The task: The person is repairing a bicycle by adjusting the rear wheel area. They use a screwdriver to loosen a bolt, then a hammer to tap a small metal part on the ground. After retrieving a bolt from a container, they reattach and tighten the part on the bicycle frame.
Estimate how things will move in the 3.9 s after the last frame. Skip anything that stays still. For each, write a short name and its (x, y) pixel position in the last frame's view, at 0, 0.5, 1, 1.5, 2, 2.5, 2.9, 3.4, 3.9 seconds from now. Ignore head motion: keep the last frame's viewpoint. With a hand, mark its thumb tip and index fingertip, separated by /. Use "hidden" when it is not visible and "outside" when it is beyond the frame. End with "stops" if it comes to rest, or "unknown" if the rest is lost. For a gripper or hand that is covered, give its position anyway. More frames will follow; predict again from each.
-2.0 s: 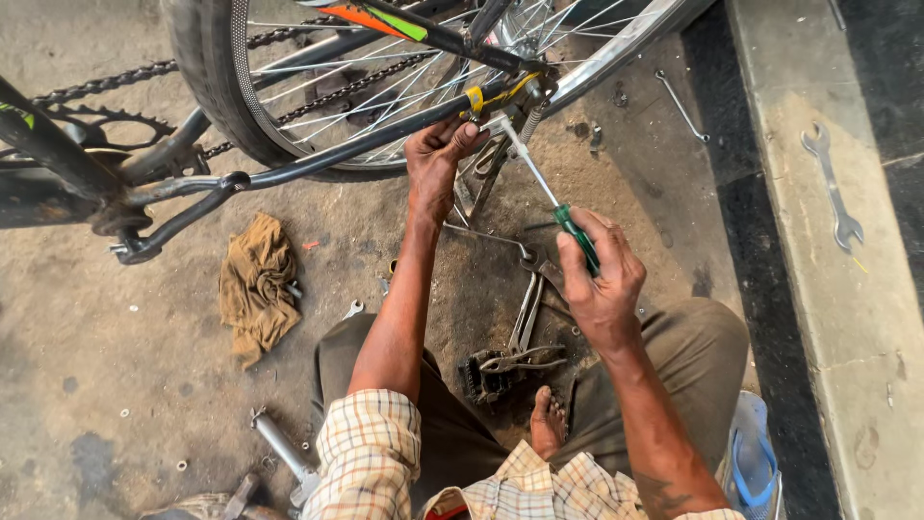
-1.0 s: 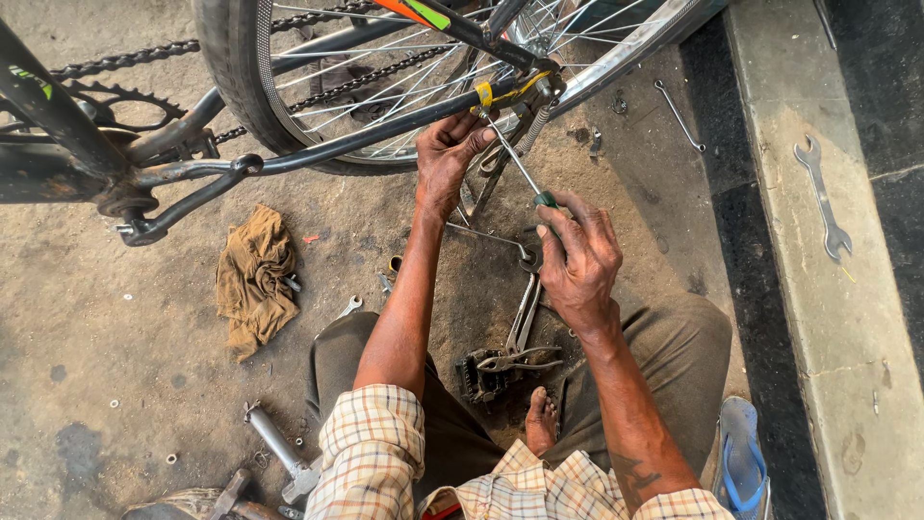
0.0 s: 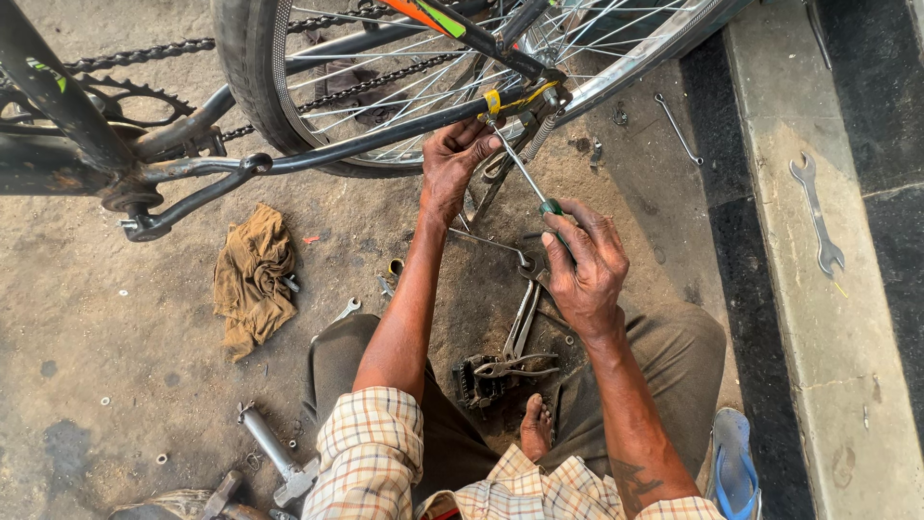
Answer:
left hand: (498, 144)/(486, 111) (498, 143)/(486, 112) (492, 134)/(486, 113) (489, 133)/(484, 115) (487, 132)/(485, 116) (485, 127)/(487, 121) (490, 128)/(488, 121) (469, 125)/(478, 120) (470, 122)/(478, 114)
right hand: (544, 235)/(545, 218) (552, 226)/(554, 209) (557, 231)/(554, 211) (558, 229)/(548, 214) (560, 221)/(551, 204) (547, 221)/(550, 205) (538, 219)/(538, 209) (548, 210)/(541, 204) (546, 214)/(552, 198)

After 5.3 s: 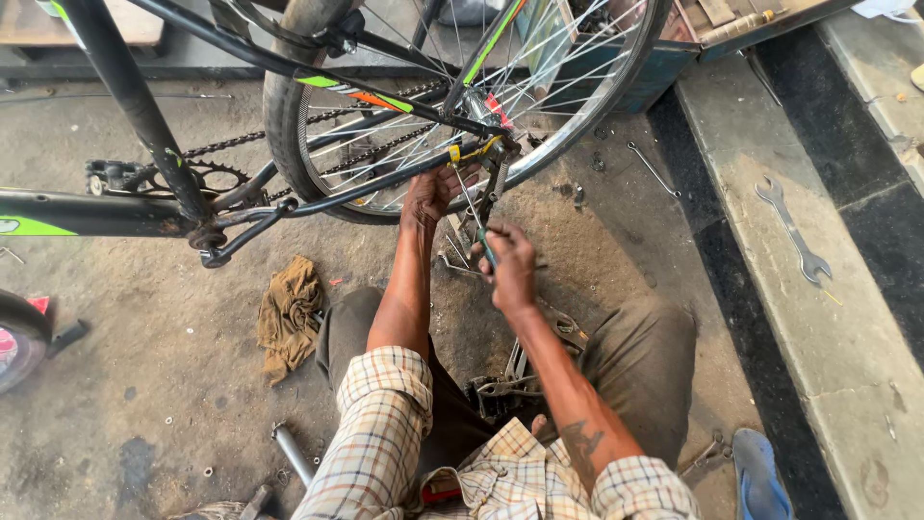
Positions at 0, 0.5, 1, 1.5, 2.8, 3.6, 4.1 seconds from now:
left hand: (445, 143)/(462, 143) (445, 152)/(455, 149) (441, 162)/(456, 157) (463, 178)/(463, 159) (460, 174)/(466, 160) (468, 163)/(449, 152) (460, 162)/(459, 158)
right hand: (497, 231)/(489, 224) (497, 231)/(495, 222) (503, 237)/(508, 225) (498, 239)/(500, 223) (503, 235)/(500, 229) (502, 227)/(498, 227) (491, 233)/(501, 222)

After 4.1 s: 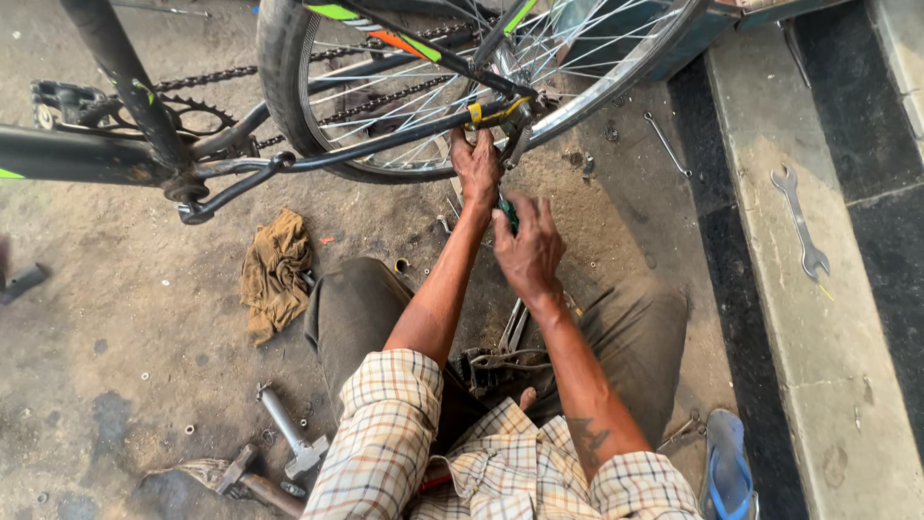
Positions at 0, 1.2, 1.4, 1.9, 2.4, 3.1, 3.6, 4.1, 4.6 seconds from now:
left hand: (472, 120)/(471, 115) (482, 126)/(473, 121) (480, 122)/(466, 112) (480, 119)/(466, 112) (480, 118)/(467, 113) (485, 137)/(472, 124) (485, 131)/(484, 135) (447, 125)/(469, 137) (476, 94)/(463, 93)
right hand: (505, 206)/(516, 193) (518, 210)/(502, 214) (523, 207)/(523, 205) (512, 205)/(506, 204) (525, 204)/(527, 197) (517, 207)/(519, 197) (518, 205)/(522, 198) (507, 204)/(497, 199) (493, 212)/(505, 194)

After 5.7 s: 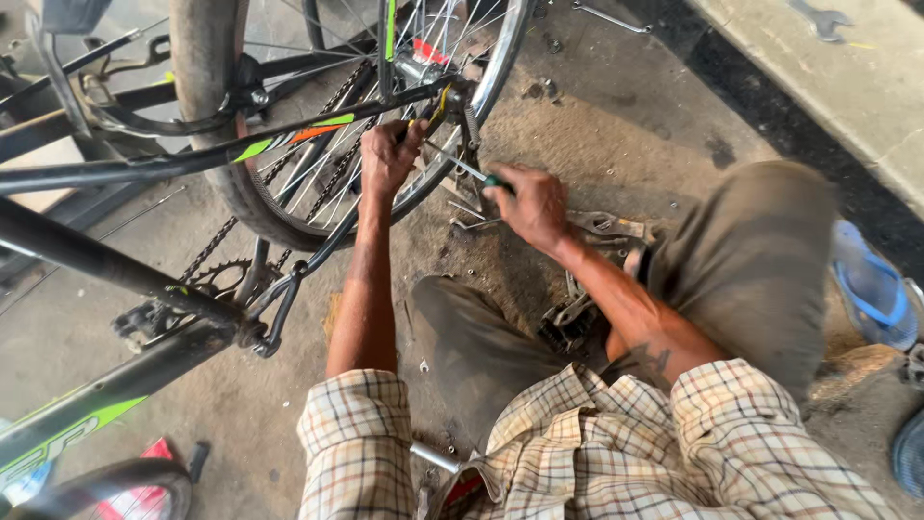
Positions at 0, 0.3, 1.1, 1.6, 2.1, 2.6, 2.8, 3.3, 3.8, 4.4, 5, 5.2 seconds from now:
green-handled screwdriver: (481, 176) (480, 186) (461, 185) (462, 189) (488, 173) (486, 183) (483, 183) (484, 181) (491, 179) (490, 178) (488, 186) (485, 188)
left hand: (424, 118)/(414, 142) (421, 120)/(412, 146) (403, 133)/(402, 138) (408, 130)/(399, 141) (430, 127)/(414, 146) (414, 110)/(417, 150) (401, 106)/(416, 139) (423, 132)/(420, 138) (428, 148)/(410, 125) (435, 148)/(416, 133) (427, 150)/(411, 116) (429, 150)/(413, 124)
right hand: (490, 187)/(490, 167) (484, 194)/(482, 185) (474, 215)/(471, 184) (470, 190)/(467, 194) (499, 179)/(498, 168) (495, 188)/(493, 174) (504, 173)/(495, 170) (496, 184)/(492, 168) (498, 184)/(495, 167) (502, 184)/(495, 170) (499, 185)/(497, 171) (499, 188)/(492, 185)

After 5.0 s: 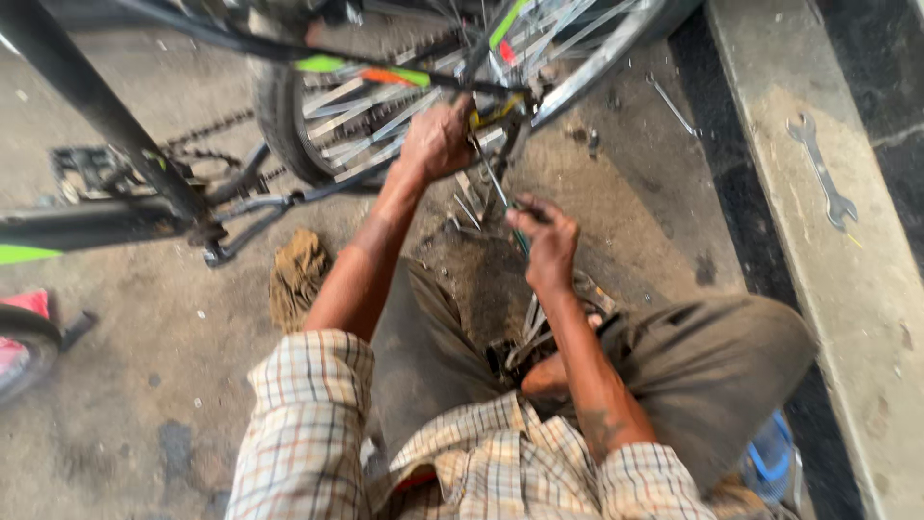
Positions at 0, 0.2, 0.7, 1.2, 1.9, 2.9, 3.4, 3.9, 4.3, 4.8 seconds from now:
left hand: (464, 142)/(466, 103) (466, 143)/(464, 111) (490, 120)/(466, 115) (479, 105)/(464, 124) (475, 106)/(460, 129) (478, 105)/(461, 124) (482, 100)/(463, 121) (471, 153)/(467, 110) stops
right hand: (518, 210)/(521, 196) (516, 213)/(510, 206) (517, 216)/(520, 200) (503, 218)/(514, 205) (514, 209)/(508, 208) (524, 204)/(521, 195) (512, 206)/(507, 207) (513, 208)/(515, 193) (507, 219)/(506, 207) (513, 220)/(511, 206)

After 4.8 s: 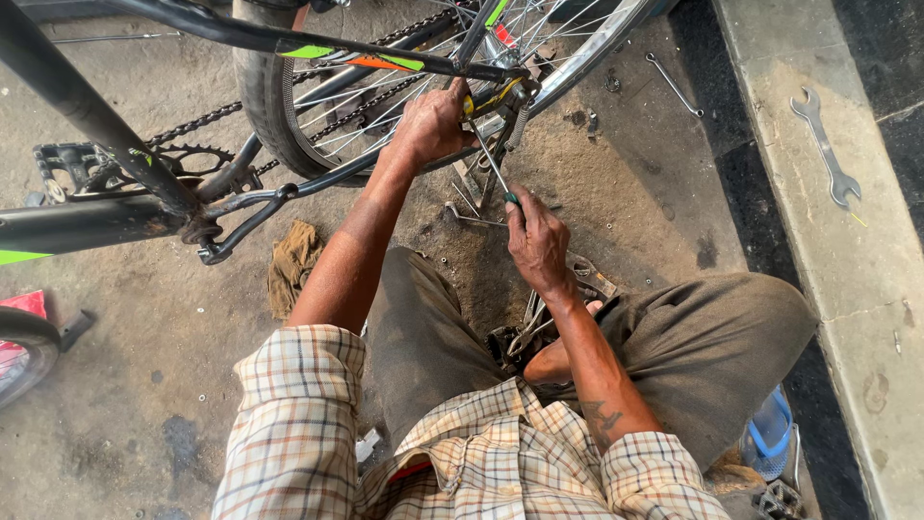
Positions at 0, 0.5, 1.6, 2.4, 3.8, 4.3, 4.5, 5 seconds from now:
green-handled screwdriver: (507, 191) (508, 198) (508, 187) (511, 189) (500, 210) (474, 227) stops
left hand: (473, 143)/(461, 94) (459, 132)/(459, 93) (476, 87)/(461, 97) (461, 135)/(459, 100) (456, 127)/(456, 113) (476, 117)/(463, 105) (476, 119)/(465, 112) (519, 174)/(509, 154)
right hand: (512, 207)/(510, 192) (512, 201)/(510, 200) (518, 194)/(514, 190) (517, 202)/(520, 193) (503, 217)/(509, 214) (414, 256)/(408, 242) (398, 260)/(407, 233) (518, 168)/(530, 163)

